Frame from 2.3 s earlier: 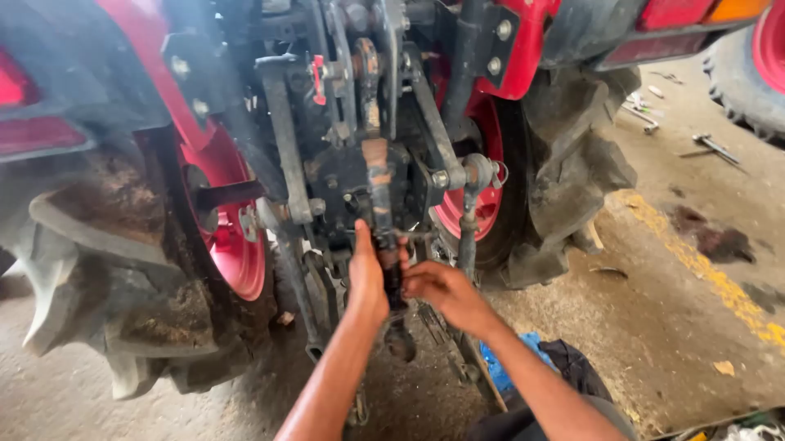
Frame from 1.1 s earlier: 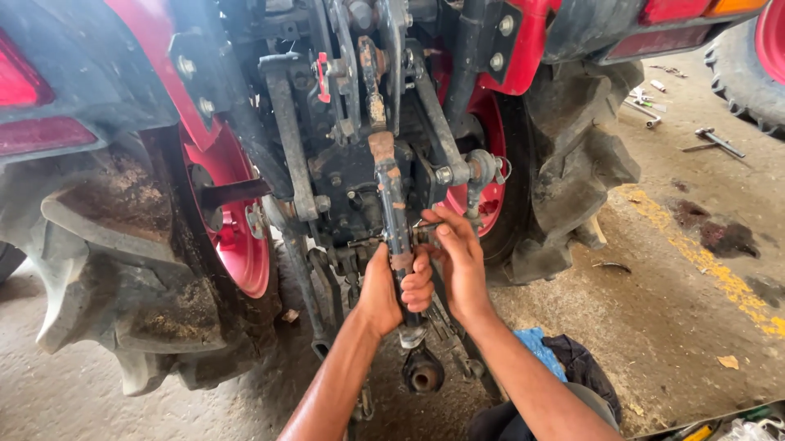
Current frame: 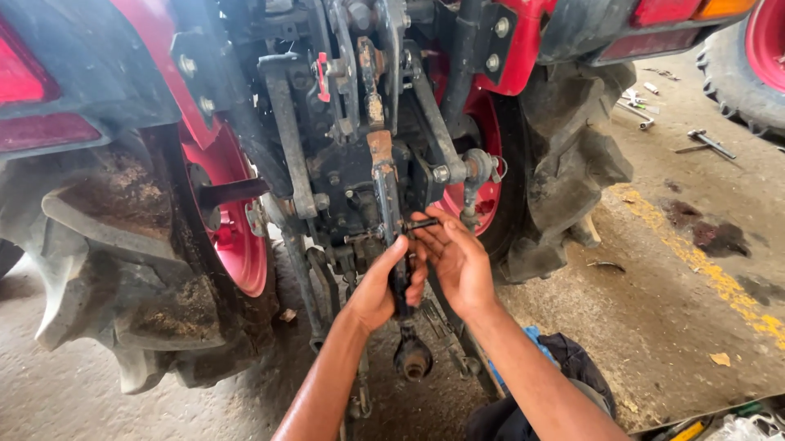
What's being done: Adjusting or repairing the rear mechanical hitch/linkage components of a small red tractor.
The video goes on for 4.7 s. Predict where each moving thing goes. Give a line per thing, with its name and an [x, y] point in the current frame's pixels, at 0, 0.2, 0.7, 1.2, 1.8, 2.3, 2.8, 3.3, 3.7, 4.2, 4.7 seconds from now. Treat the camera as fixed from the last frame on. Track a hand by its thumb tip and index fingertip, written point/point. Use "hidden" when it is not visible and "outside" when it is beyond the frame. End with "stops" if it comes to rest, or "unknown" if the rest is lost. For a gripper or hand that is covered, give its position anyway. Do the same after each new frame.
black rusty top link turnbuckle: [391, 218] [388, 209] [388, 215] [371, 210] [390, 223] [386, 214] [392, 217] [393, 212] [407, 224] [446, 224] [400, 208]
left hand: [401, 236]/[419, 259] [412, 243]/[406, 239] [408, 247]/[407, 270] [400, 239]/[386, 230] [409, 253]/[422, 274] [416, 251]/[414, 256] [414, 252]/[416, 264] [405, 246]/[410, 249] [408, 245]/[414, 268] [456, 227]/[469, 246] [432, 247]/[415, 235]
right hand: [454, 222]/[432, 209] [441, 232]/[425, 214] [453, 222]/[450, 198] [425, 242]/[408, 221] [454, 228]/[433, 211] [438, 239]/[421, 217] [438, 230]/[425, 216] [408, 276]/[407, 233] [447, 278]/[453, 241] [513, 269]/[493, 255] [474, 291]/[460, 278]

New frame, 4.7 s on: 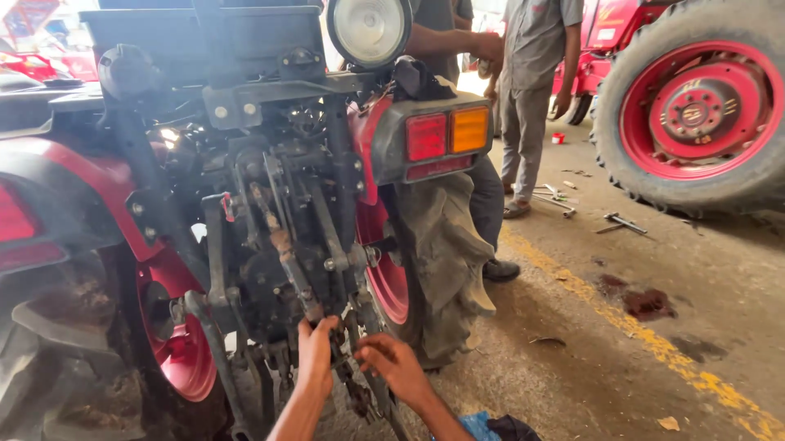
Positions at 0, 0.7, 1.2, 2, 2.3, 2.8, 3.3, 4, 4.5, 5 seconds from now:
black rusty top link turnbuckle: [302, 289] [287, 290] [287, 290] [287, 290] [287, 290] [287, 290] [287, 290] [291, 294] [284, 304] [286, 310]
left hand: [334, 319]/[324, 312] [434, 349]/[393, 208] [352, 375]/[338, 330] [340, 356]/[338, 331] [330, 332]/[350, 308] [322, 335]/[346, 326] [301, 320]/[322, 309] [318, 311]/[305, 309] [273, 312]/[303, 336] [293, 322]/[302, 348]
right hand: [366, 348]/[360, 342] [459, 292]/[555, 229] [357, 350]/[365, 319] [385, 347]/[403, 322] [383, 330]/[399, 293] [377, 342]/[373, 334] [385, 301]/[390, 288] [330, 347]/[334, 328] [336, 325]/[327, 325] [329, 317]/[314, 323]

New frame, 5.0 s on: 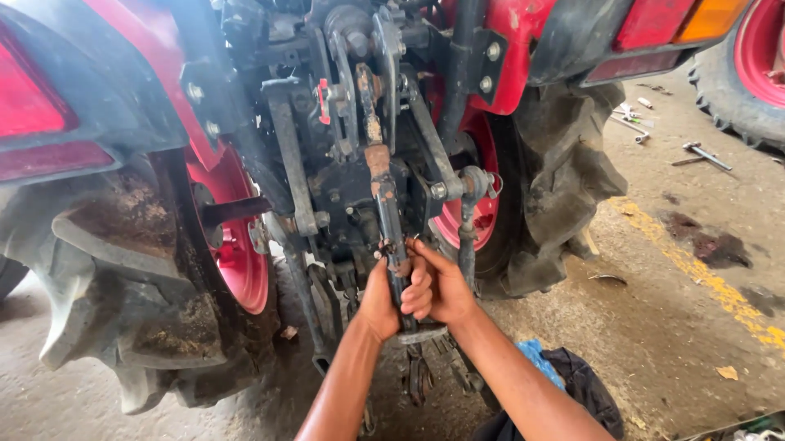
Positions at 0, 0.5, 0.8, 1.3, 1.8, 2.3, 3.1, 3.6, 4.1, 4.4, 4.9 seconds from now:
black rusty top link turnbuckle: [390, 230] [388, 228] [387, 225] [392, 221] [392, 219] [387, 212] [400, 220] [394, 220] [387, 216] [392, 212] [394, 218]
left hand: [392, 243]/[410, 279] [374, 246]/[405, 263] [400, 253]/[399, 278] [376, 245]/[408, 260] [417, 264]/[385, 243] [407, 259]/[399, 252] [398, 239]/[429, 256] [398, 249]/[406, 247] [388, 231]/[404, 245] [390, 229]/[405, 244] [393, 233]/[400, 233]
right hand: [425, 240]/[404, 244] [427, 243]/[411, 230] [428, 246]/[405, 253] [414, 258]/[393, 255] [398, 284]/[398, 271] [425, 283]/[420, 280] [421, 262]/[406, 253] [407, 275]/[401, 259] [397, 261]/[394, 261] [398, 259]/[396, 256] [397, 262]/[399, 269]

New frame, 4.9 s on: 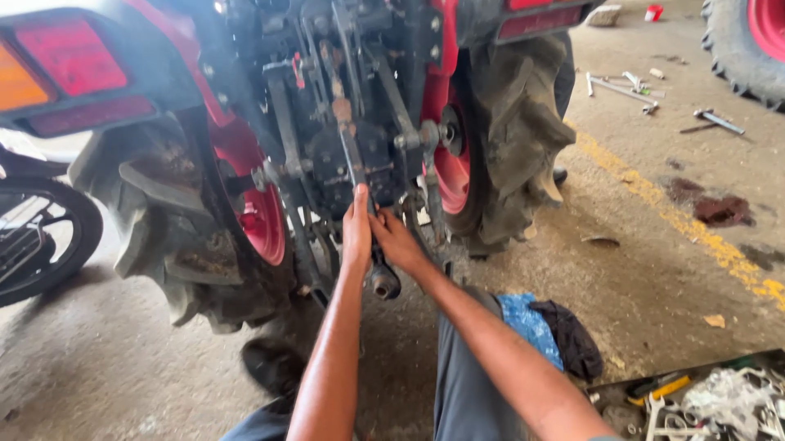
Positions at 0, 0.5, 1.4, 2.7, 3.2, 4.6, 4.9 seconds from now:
black rusty top link turnbuckle: [357, 174] [356, 173] [346, 166] [349, 180] [347, 180] [342, 179] [345, 186]
left hand: [360, 189]/[373, 193] [361, 192]/[362, 194] [341, 188]/[358, 219] [333, 194]/[365, 231] [369, 216]/[362, 207] [356, 222]/[355, 224] [359, 216]/[366, 221]
right hand: [369, 217]/[374, 226] [373, 215]/[374, 212] [364, 181]/[338, 200] [373, 177]/[345, 192] [354, 191]/[352, 179] [368, 180]/[375, 152] [365, 194]/[362, 188]

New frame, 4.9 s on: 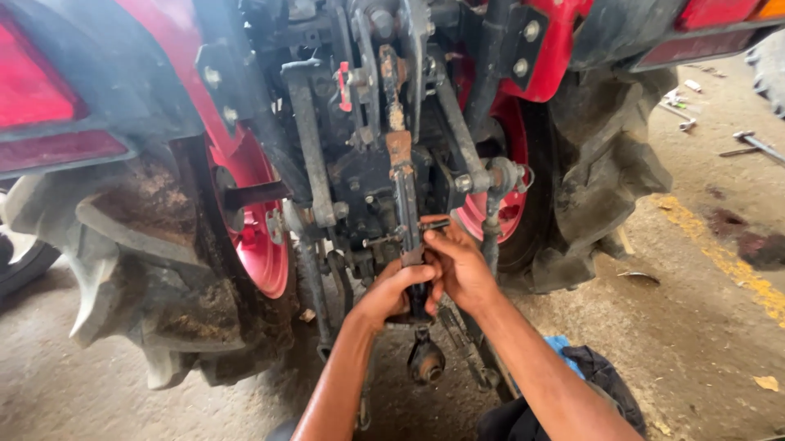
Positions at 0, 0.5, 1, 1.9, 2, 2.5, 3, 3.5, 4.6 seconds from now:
black rusty top link turnbuckle: [408, 223] [418, 220] [417, 217] [416, 212] [413, 215] [426, 220] [430, 216] [430, 212] [431, 219]
left hand: [429, 268]/[434, 271] [446, 252]/[442, 263] [446, 257]/[445, 265] [429, 265]/[410, 259] [431, 269]/[405, 259] [447, 273]/[445, 260] [442, 276]/[440, 264] [421, 286]/[432, 265] [426, 270]/[423, 240]
right hand: [433, 235]/[427, 224] [438, 241]/[442, 223] [455, 226]/[445, 215] [422, 238]/[428, 204] [422, 238]/[431, 203] [474, 212]/[453, 202] [448, 215]/[431, 216] [408, 246]/[428, 201] [446, 216]/[428, 253]

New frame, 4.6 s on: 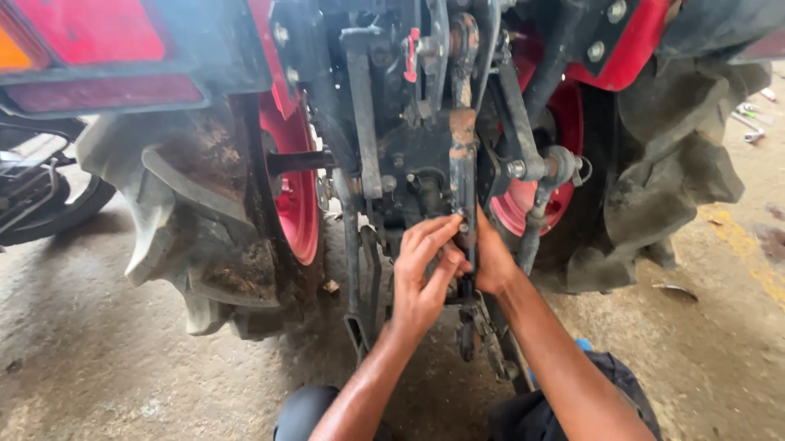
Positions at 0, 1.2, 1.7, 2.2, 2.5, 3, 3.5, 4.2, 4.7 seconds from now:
left hand: [454, 252]/[455, 221] [457, 248]/[445, 213] [450, 249]/[440, 213] [420, 230]/[421, 207] [427, 231]/[432, 206] [471, 265]/[474, 224] [445, 233]/[434, 201] [443, 242]/[434, 205] [422, 229]/[460, 212]
right hand: [478, 203]/[455, 238] [475, 221]/[446, 233] [442, 239]/[440, 243] [447, 249]/[446, 251] [443, 251]/[443, 263] [436, 246]/[431, 241] [453, 249]/[450, 273] [449, 244]/[442, 250] [470, 251]/[460, 271]

